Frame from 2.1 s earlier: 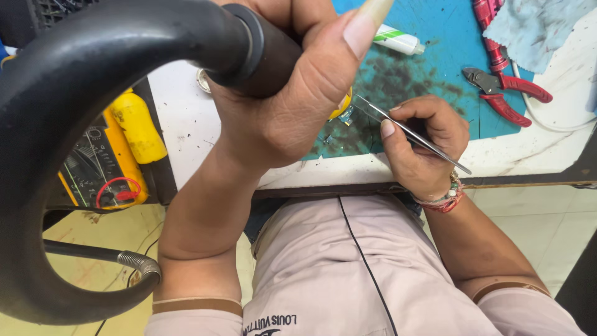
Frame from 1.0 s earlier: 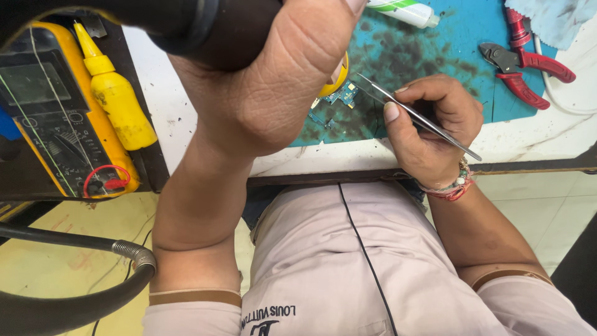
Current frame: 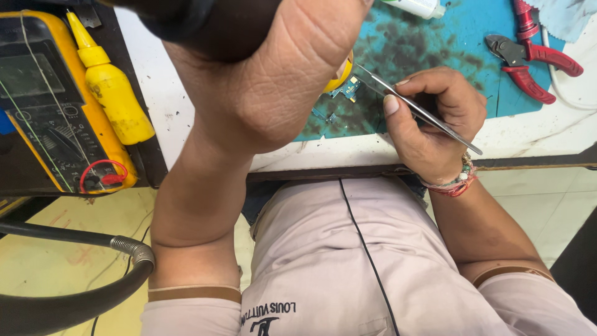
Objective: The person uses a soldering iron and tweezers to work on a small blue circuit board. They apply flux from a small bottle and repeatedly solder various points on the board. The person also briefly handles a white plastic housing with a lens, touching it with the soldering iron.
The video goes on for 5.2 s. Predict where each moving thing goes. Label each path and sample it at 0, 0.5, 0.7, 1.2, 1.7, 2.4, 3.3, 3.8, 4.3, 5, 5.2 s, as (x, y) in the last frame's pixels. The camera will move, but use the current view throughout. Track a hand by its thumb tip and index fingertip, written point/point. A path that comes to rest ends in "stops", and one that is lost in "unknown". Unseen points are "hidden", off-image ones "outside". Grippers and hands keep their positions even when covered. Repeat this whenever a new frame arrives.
black and yellow hot air gun: (238, 26) (233, 28) (234, 29) (233, 30) (239, 29) (228, 27) (229, 27) (229, 28) (227, 30) stops
left hand: (344, 13)/(351, 7) (340, 15)/(343, 9) (342, 14)/(345, 13) (343, 14)/(345, 13) (342, 19)/(367, 5) (335, 15)/(358, 12) (323, 28)/outside (339, 15)/(357, 13) (330, 25)/outside (336, 25)/(342, 6) (330, 27)/(343, 4)

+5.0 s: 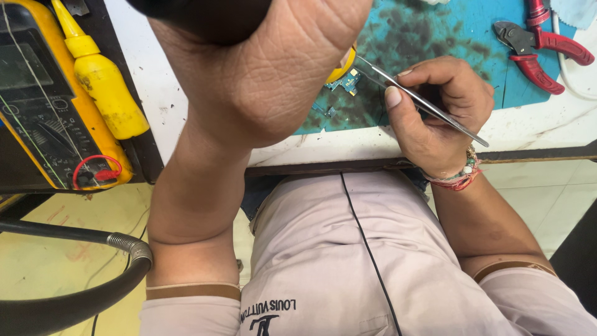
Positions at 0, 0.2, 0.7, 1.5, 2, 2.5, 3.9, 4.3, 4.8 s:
black and yellow hot air gun: (226, 19) (226, 19) (226, 19) (232, 154) outside outside hidden hidden hidden
metal tweezers: (424, 102) (423, 102) (423, 102) (437, 82) (439, 76) (441, 73) outside stops
small blue circuit board: (345, 81) (345, 81) (345, 81) (345, 81) (345, 81) (345, 81) (345, 81) (345, 81) (319, 59)
grey-handled soldering iron: hidden hidden hidden hidden hidden hidden hidden (455, 112) (430, 106)
left hand: (343, 11)/outside (336, 14)/outside (342, 11)/(343, 7) (198, 123)/(213, 148) outside outside/(37, 163) (141, 111)/(134, 111) (389, 224)/(397, 168) (318, 96)/(310, 41)
right hand: (394, 86)/(410, 79) (395, 85)/(411, 78) (394, 86)/(410, 78) (417, 74)/(432, 70) (413, 76)/(426, 73) (421, 72)/(423, 59) (355, 141)/(372, 128) (420, 92)/(447, 84) (425, 100)/(426, 75)

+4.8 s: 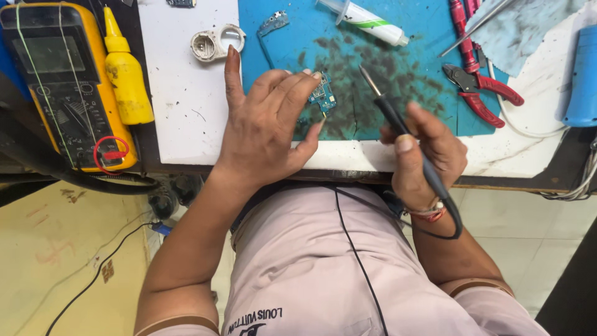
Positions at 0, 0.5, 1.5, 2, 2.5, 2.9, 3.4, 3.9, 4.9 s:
grey-handled soldering iron: (409, 140) (397, 155) (390, 158) stops
left hand: (315, 124)/(313, 78) (316, 118)/(310, 93) (307, 124)/(313, 110) stops
right hand: (404, 134)/(406, 115) (366, 130)/(377, 119) (353, 133)/(368, 127) stops

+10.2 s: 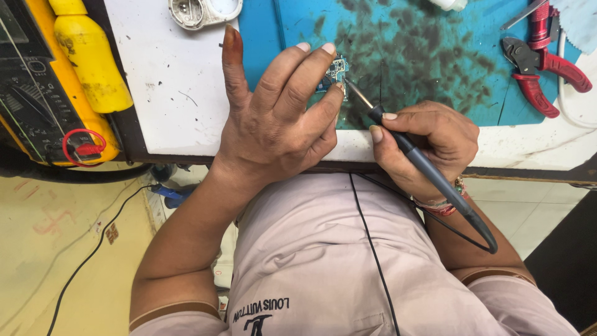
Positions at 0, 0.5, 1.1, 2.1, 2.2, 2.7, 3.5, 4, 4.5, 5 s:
small blue circuit board: (336, 72) (334, 72) (335, 71) (322, 79) (289, 56) (292, 91) (341, 73) stops
grey-handled soldering iron: (417, 158) (416, 157) (417, 156) (442, 151) (442, 152) (445, 152) (418, 155) (414, 153) stops
left hand: (317, 109)/(328, 99) (315, 107)/(328, 98) (317, 107)/(327, 97) (295, 115)/(298, 77) (319, 112)/(314, 77) (293, 117)/(272, 54) (317, 113)/(301, 96) (317, 119)/(311, 93) stops
right hand: (374, 126)/(394, 121) (374, 124)/(390, 119) (381, 123)/(397, 116) (412, 115)/(430, 108) (413, 115)/(431, 108) (415, 117)/(433, 109) (368, 115)/(385, 110) (364, 116)/(382, 115) stops

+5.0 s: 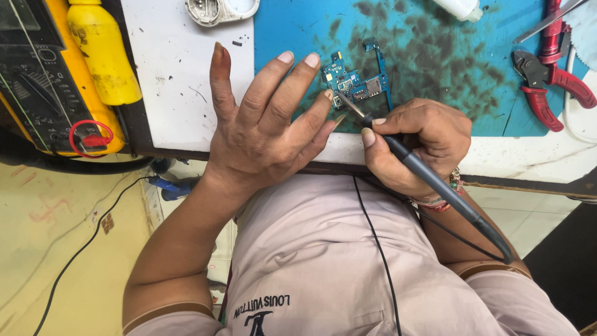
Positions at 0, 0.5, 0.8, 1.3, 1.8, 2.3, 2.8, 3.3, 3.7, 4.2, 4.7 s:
right hand: (368, 128)/(387, 127) (368, 127)/(386, 126) (368, 127)/(386, 126) (368, 128)/(388, 127) (368, 127)/(388, 126) (369, 127)/(387, 126) (368, 126)/(386, 123) (368, 127)/(387, 125) (368, 125)/(386, 123) (368, 124)/(387, 122) (382, 119)/(402, 110)

